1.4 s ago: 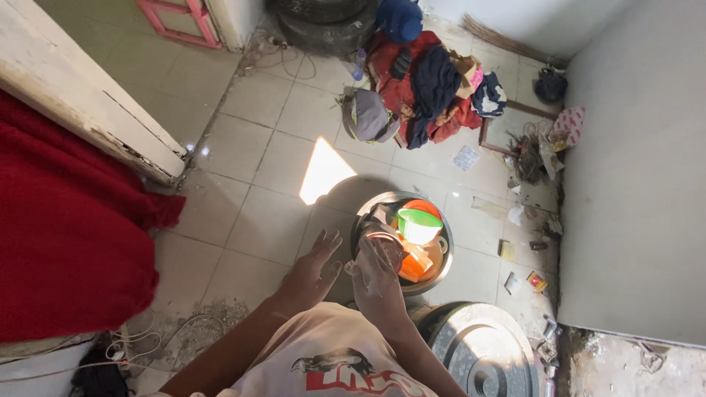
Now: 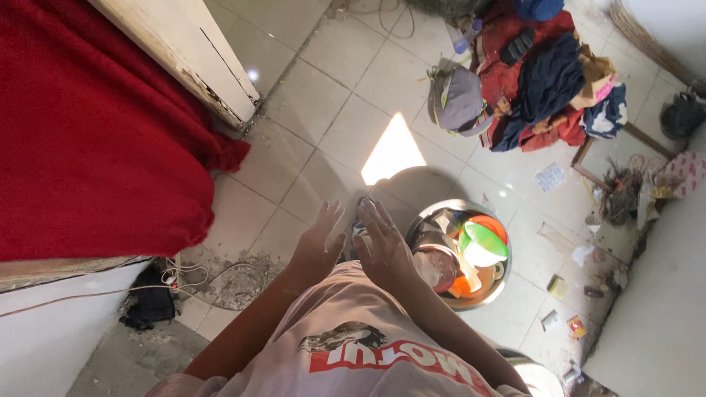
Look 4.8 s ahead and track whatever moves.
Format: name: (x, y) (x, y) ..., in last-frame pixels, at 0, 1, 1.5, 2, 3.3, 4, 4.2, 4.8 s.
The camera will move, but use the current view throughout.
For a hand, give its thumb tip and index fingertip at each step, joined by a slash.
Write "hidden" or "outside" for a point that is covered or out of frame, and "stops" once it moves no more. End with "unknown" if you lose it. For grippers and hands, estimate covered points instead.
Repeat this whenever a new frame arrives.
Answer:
left hand: (344, 236)/(342, 207) (364, 127)/(348, 103) (347, 65)/(335, 41) outside outside outside outside outside
right hand: (359, 237)/(362, 207) (388, 113)/(384, 78) (365, 57)/(363, 23) outside outside outside outside outside

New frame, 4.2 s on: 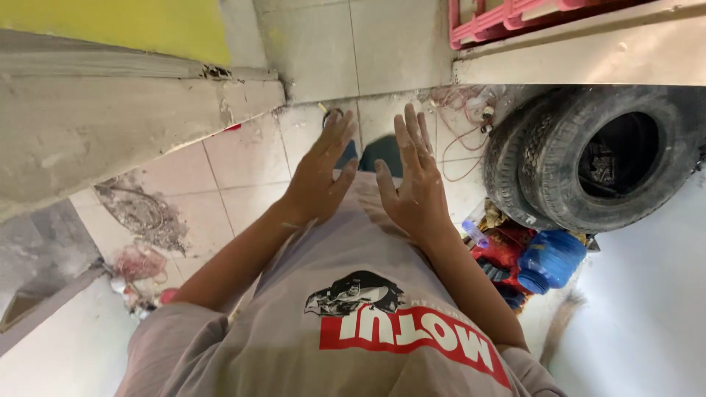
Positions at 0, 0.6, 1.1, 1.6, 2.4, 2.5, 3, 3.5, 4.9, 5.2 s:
left hand: (353, 163)/(354, 123) outside outside outside outside outside unknown
right hand: (382, 164)/(400, 114) outside outside outside unknown

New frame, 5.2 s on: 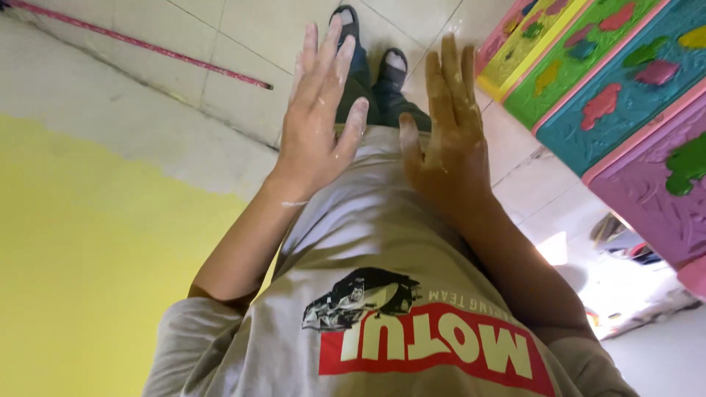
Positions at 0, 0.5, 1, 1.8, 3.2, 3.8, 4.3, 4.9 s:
left hand: (359, 105)/(348, 47) (350, 33)/outside outside outside unknown
right hand: (412, 118)/(434, 53) (393, 56)/outside outside outside unknown

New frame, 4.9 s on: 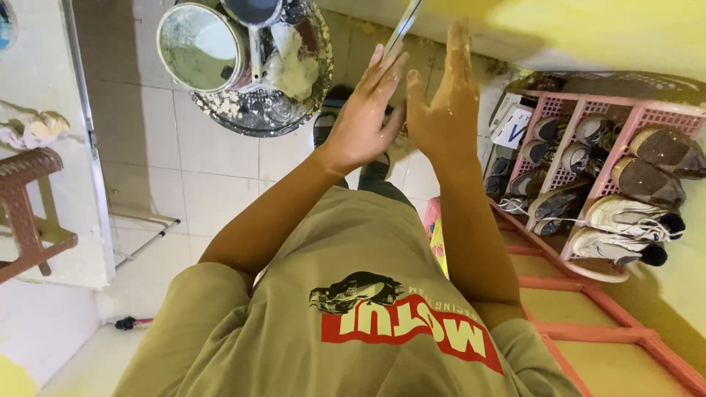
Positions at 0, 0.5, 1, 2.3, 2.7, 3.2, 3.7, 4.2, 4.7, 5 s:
blue broom with black bristles: (402, 31) (402, 31) outside (432, 246) (375, 285) (293, 342) (279, 364) (290, 365) (279, 379) (253, 386)
left hand: (399, 108)/(406, 56) (419, 55)/outside (409, 74)/(416, 12) (445, 237)/(440, 227) (394, 273)/(395, 260) (328, 314)/(320, 308) (308, 331)/(300, 328) (311, 330)/(306, 333) (300, 341)/(291, 341) (279, 344)/(262, 343)
right hand: (417, 76)/(458, 20) (432, 12)/outside outside (444, 298)/(452, 303) (364, 351)/(377, 353) outside outside outside outside outside

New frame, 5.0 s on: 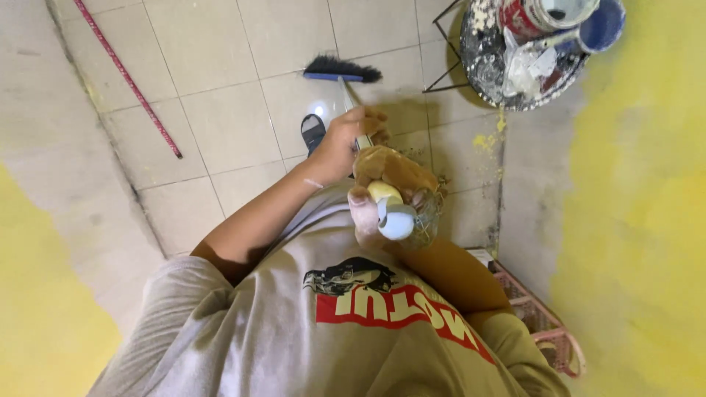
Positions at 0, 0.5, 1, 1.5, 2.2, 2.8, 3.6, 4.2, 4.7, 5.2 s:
blue broom with black bristles: (362, 138) (318, 86) (308, 32) outside outside outside outside outside outside outside
left hand: (381, 151)/(383, 130) (353, 104)/(353, 80) (332, 29)/(338, 18) outside outside outside outside outside (328, 5)/outside (317, 7)/outside
right hand: (360, 179)/(369, 181) (296, 113)/(306, 114) (287, 52)/(295, 52) outside outside outside outside outside (319, 42)/(324, 32) (307, 53)/(310, 43)

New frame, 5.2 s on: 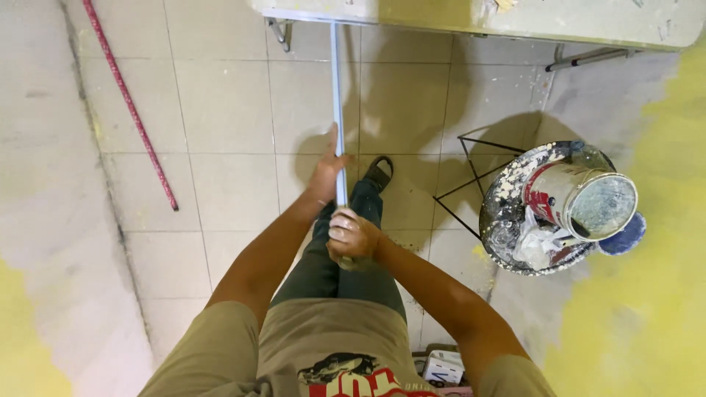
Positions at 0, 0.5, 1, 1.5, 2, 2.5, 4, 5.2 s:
blue broom with black bristles: (339, 138) (339, 142) (360, 180) (346, 143) (339, 190) (327, 227) (320, 245) (363, 228)
left hand: (347, 162)/(354, 158) (347, 165)/(349, 158) (376, 223)/(374, 198) (355, 153)/(357, 146) (369, 221)/(372, 208) (367, 236)/(372, 219) (345, 214)/(343, 206) (368, 193)/(368, 184)
right hand: (327, 244)/(332, 241) (328, 245)/(334, 250) (350, 345)/(365, 339) (333, 233)/(345, 240) (348, 355)/(362, 357) outside (333, 328)/(339, 336) (396, 331)/(406, 338)

